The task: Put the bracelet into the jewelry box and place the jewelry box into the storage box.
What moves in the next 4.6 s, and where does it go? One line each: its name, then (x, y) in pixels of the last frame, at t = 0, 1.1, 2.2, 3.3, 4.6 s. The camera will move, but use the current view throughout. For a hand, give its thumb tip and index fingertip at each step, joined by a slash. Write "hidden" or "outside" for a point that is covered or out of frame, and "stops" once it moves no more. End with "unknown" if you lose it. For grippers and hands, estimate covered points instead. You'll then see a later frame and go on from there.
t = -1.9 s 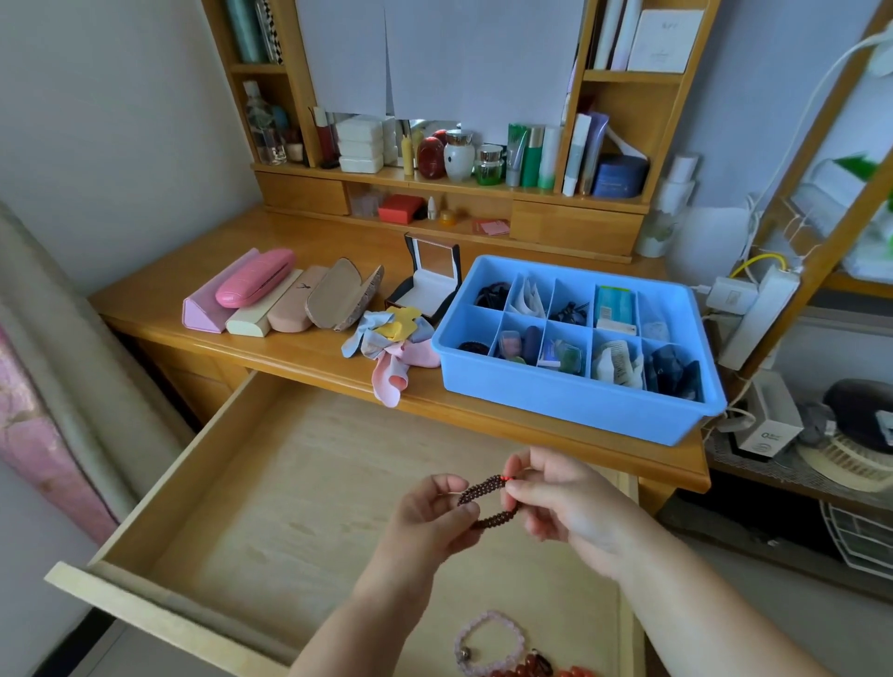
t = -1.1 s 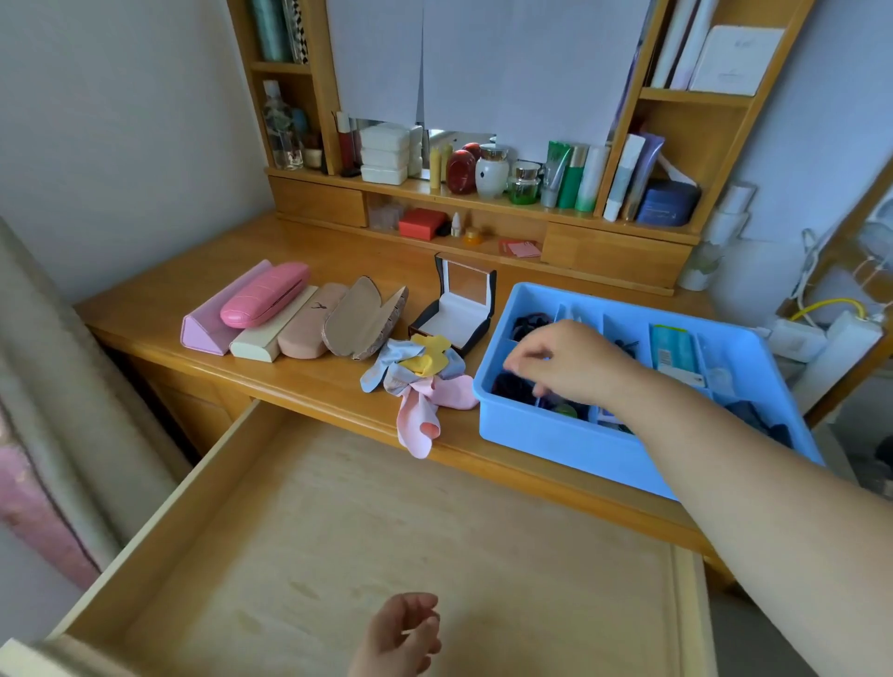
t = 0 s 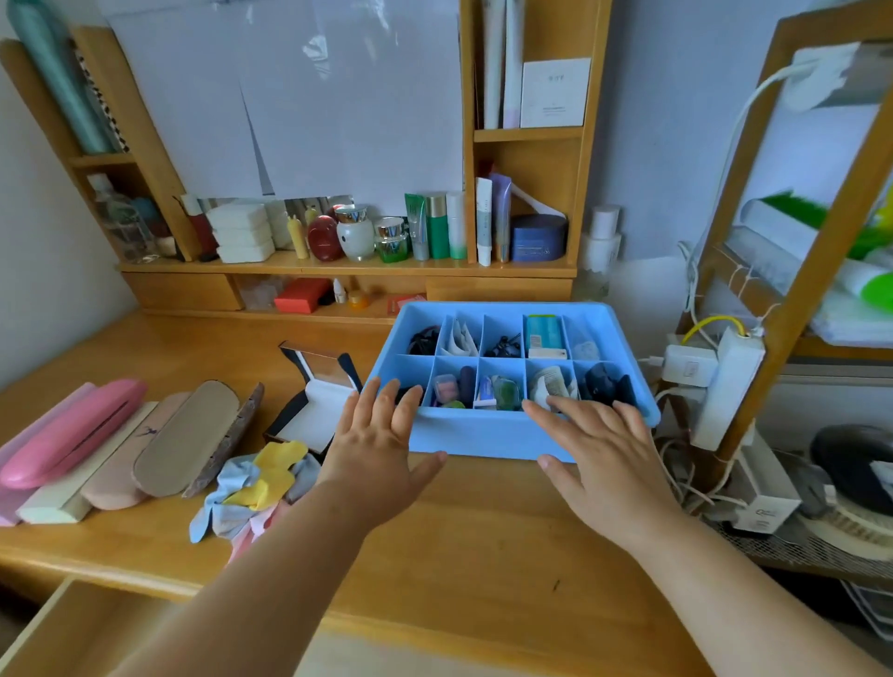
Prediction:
brown jewelry box: (315, 405) (312, 403) (512, 536) (516, 526) (516, 526)
pale pink bead bracelet: hidden hidden hidden outside (507, 585)
left hand: (445, 446)/(411, 380) (330, 548)/(346, 548) (334, 547)/(342, 544) outside outside
right hand: (543, 454)/(528, 404) (341, 355)/(350, 365) (545, 478)/(549, 447) outside outside

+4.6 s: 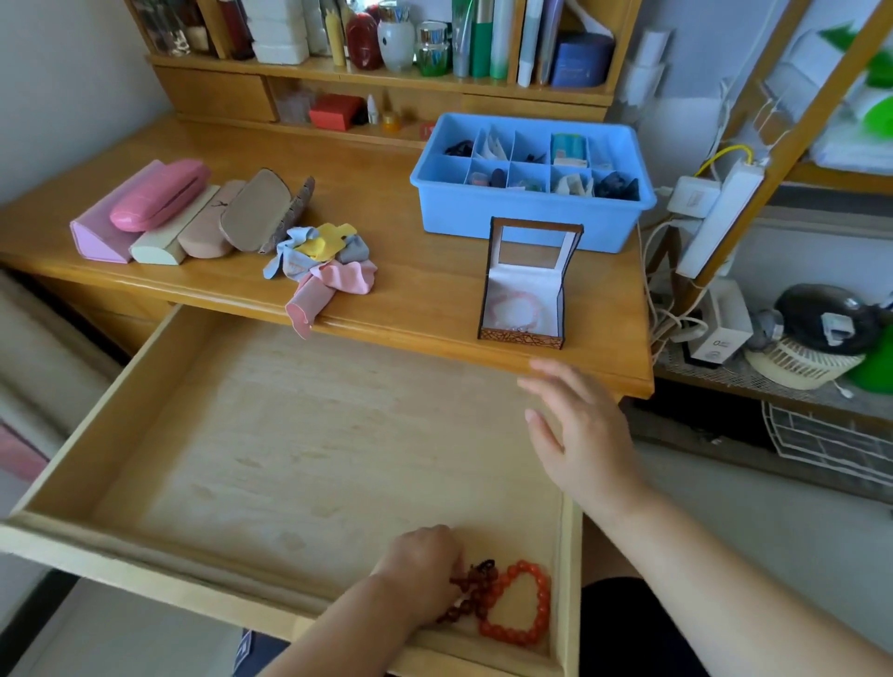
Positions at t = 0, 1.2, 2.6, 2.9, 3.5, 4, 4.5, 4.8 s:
dark red bead bracelet: (466, 592) (506, 425) (533, 295) stops
orange-red bead bracelet: (513, 603) (513, 603) (525, 600) (523, 580) (515, 308) (519, 300) (535, 277) (526, 293)
left hand: (457, 575)/(456, 564) (487, 441)/(479, 412) (513, 564)/(504, 555) (515, 550)/(531, 565) (512, 271)/(529, 270) (509, 268)/(526, 266) (528, 245)/(546, 243) (506, 285)/(523, 257)
right hand: (532, 410)/(522, 383) (530, 395)/(523, 402) (520, 498)/(511, 502) (505, 483)/(493, 486) (595, 286)/(584, 274) (559, 275)/(559, 288) (547, 270)/(544, 252) (540, 289)/(544, 272)

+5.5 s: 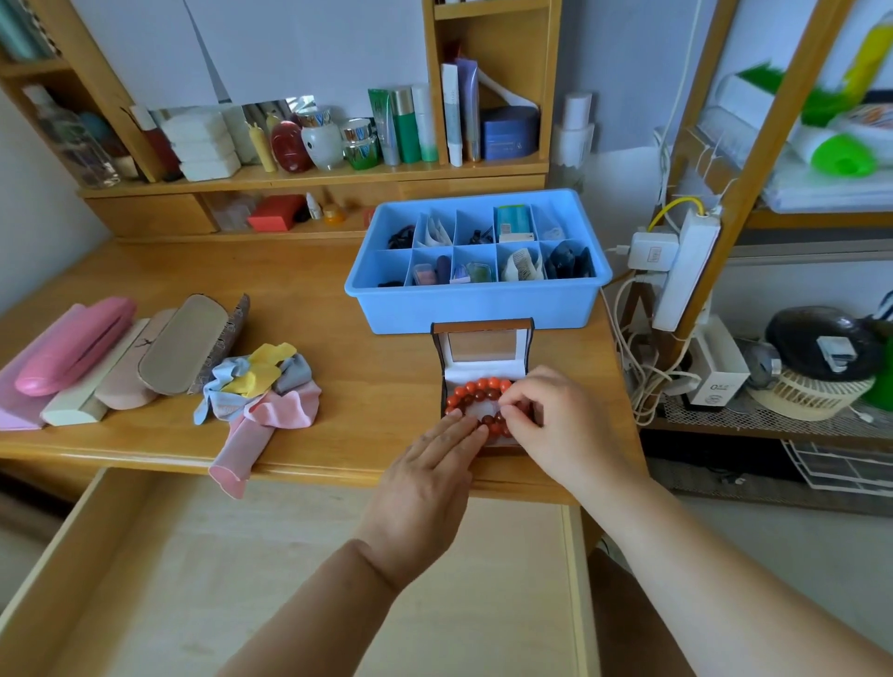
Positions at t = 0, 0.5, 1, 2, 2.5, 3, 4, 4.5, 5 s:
brown jewelry box: (483, 382) (484, 389) (482, 454) (445, 568) (463, 571) (452, 649) (442, 615) (469, 544) (426, 265)
dark red bead bracelet: (488, 422) (489, 411) (488, 496) (461, 664) (481, 676) outside hidden hidden hidden
orange-red bead bracelet: (480, 401) (489, 406) (483, 482) (456, 639) (476, 619) (462, 652) (430, 592) hidden hidden
left hand: (463, 471)/(483, 427) (434, 401)/(434, 420) (432, 510)/(445, 455) outside/(453, 642) outside/(456, 671) (413, 540)/(423, 459) outside/(472, 647) (469, 628)/(467, 460) (433, 311)/(420, 224)
right hand: (506, 401)/(499, 403) (525, 399)/(522, 382) (528, 432)/(497, 435) (504, 526)/(458, 529) (488, 551)/(465, 522) (468, 601)/(452, 553) (495, 562)/(384, 597) (509, 482)/(406, 514) (517, 388)/(504, 391)

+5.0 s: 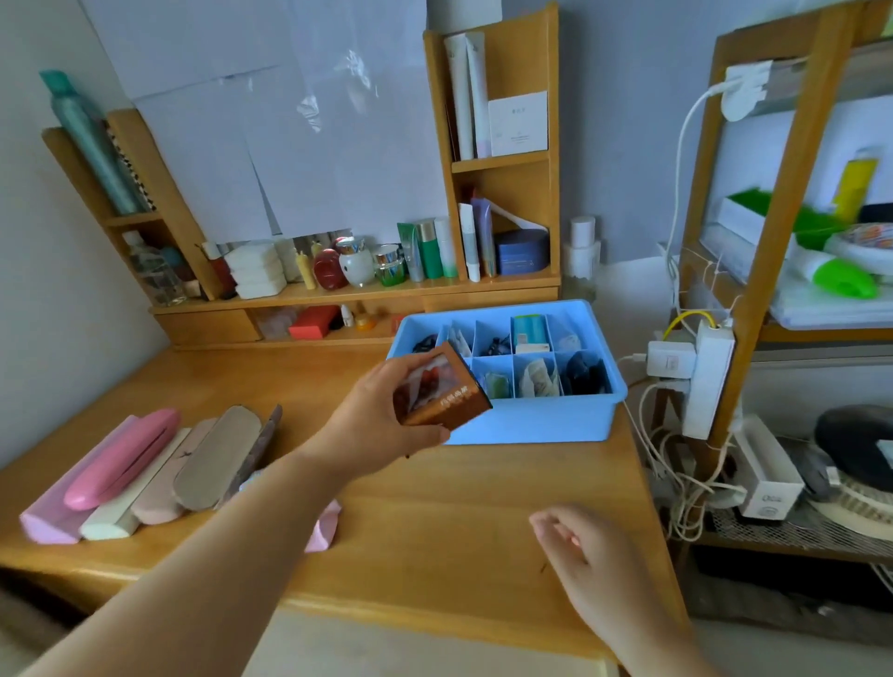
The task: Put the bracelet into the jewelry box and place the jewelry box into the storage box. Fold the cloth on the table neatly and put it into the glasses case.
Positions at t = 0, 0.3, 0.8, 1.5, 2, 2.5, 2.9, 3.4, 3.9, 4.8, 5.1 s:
brown jewelry box: (441, 391) (472, 341) (473, 353) stops
pale pink cloth: hidden hidden hidden hidden hidden (342, 500) (327, 474) (399, 514) (431, 525) (473, 488) (469, 495)
pink cloth: (324, 526) (316, 523) (303, 518) (278, 508) (358, 569) stops
yellow cloth: (287, 483) (287, 483) (287, 483) (287, 466) (408, 459) stops
light blue cloth: (244, 505) (244, 505) (244, 505) (232, 505) (295, 496) stops
left hand: (448, 435)/(436, 352) (477, 364)/(467, 314) (439, 373)/(436, 354) (299, 498)/(294, 481) (388, 499)/(364, 455) (354, 489)/(352, 503) (335, 392)/(320, 414) (401, 439)/(392, 411) (449, 445)/(483, 423) (416, 408)/(412, 419) (419, 408)/(425, 420)
right hand: (535, 516)/(523, 516) (524, 526)/(520, 539) (527, 535)/(521, 541) (518, 555)/(513, 556) (522, 552)/(520, 551) (523, 551)/(519, 549) (461, 500)/(452, 502) (423, 453)/(416, 467) (473, 448)/(460, 407) (553, 432)/(550, 428) (560, 442)/(552, 423)

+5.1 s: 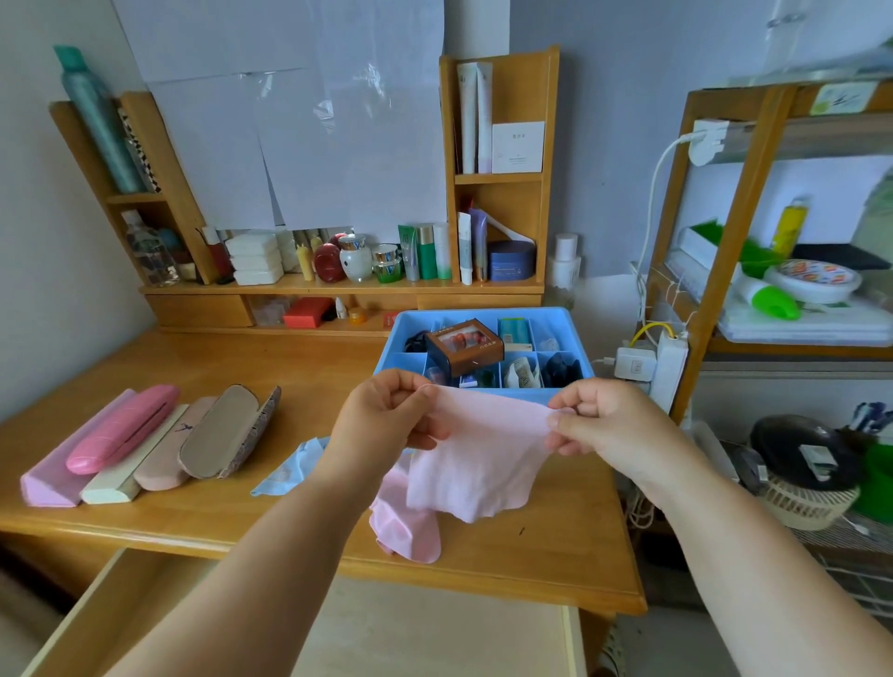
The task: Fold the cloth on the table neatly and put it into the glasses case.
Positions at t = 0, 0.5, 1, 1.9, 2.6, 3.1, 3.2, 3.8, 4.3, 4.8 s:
pale pink cloth: (477, 451) (522, 449) (532, 486) (529, 479) (526, 491) (540, 504) (541, 505) (538, 502) (537, 505) (538, 517)
left hand: (429, 386)/(433, 396) (462, 457)/(465, 464) (470, 460)/(481, 470) (499, 475)/(507, 466) (480, 522)/(479, 527) (467, 467)/(473, 462) (469, 468)/(471, 470) (532, 467)/(540, 477) (511, 485)/(518, 463) (514, 492)/(500, 499)
right hand: (546, 420)/(539, 405) (574, 467)/(572, 465) (565, 470)/(567, 471) (549, 480)/(541, 478) (556, 523)/(550, 517) (576, 468)/(578, 490) (580, 466)/(580, 485) (542, 458)/(527, 480) (540, 479)/(533, 483) (548, 480)/(542, 487)

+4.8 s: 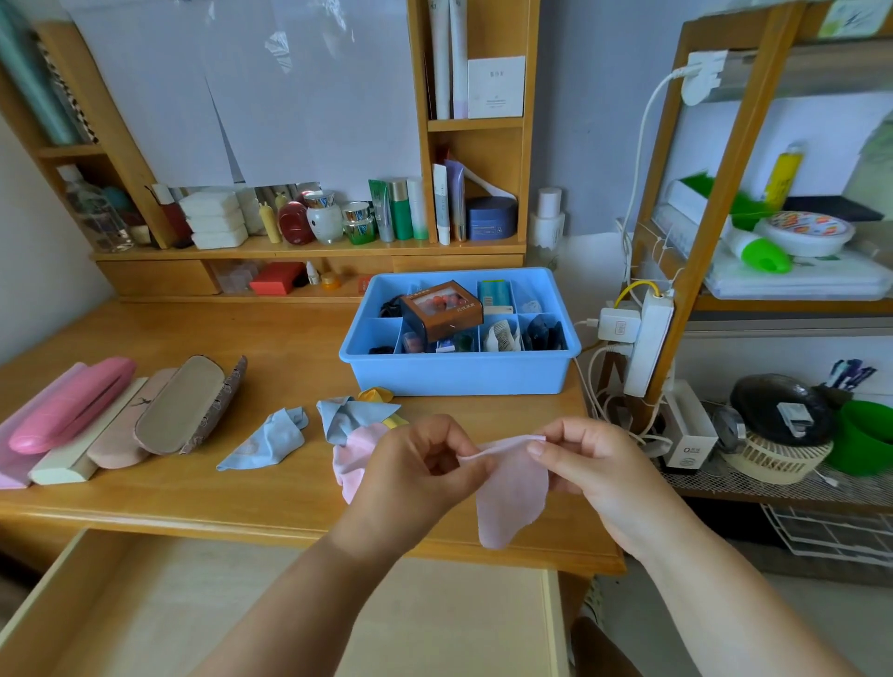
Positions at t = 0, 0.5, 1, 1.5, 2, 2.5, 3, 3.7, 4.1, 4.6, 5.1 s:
pale pink cloth: (509, 489) (520, 504) (507, 396) (504, 435) (500, 442) stops
pink cloth: (357, 461) (357, 461) (357, 461) (357, 461) (371, 452) (373, 477) (392, 476) (449, 440) (503, 479) stops
left hand: (489, 460)/(473, 468) (481, 472)/(481, 464) (479, 426)/(488, 421) (450, 475)/(471, 459) (379, 456)/(380, 479) (401, 433)/(379, 387) (382, 412)/(404, 405) (372, 361)/(387, 380) (425, 401)/(433, 420) (454, 481)/(469, 477) (441, 511)/(462, 513)
right hand: (526, 446)/(519, 454) (525, 458)/(539, 460) (534, 421)/(531, 418) (534, 464)/(513, 458) (381, 523)/(379, 453) (414, 404)/(407, 407) (393, 407)/(405, 419) (532, 380)/(528, 392) (547, 388)/(545, 393) (564, 441)/(551, 438) (569, 500)/(555, 504)

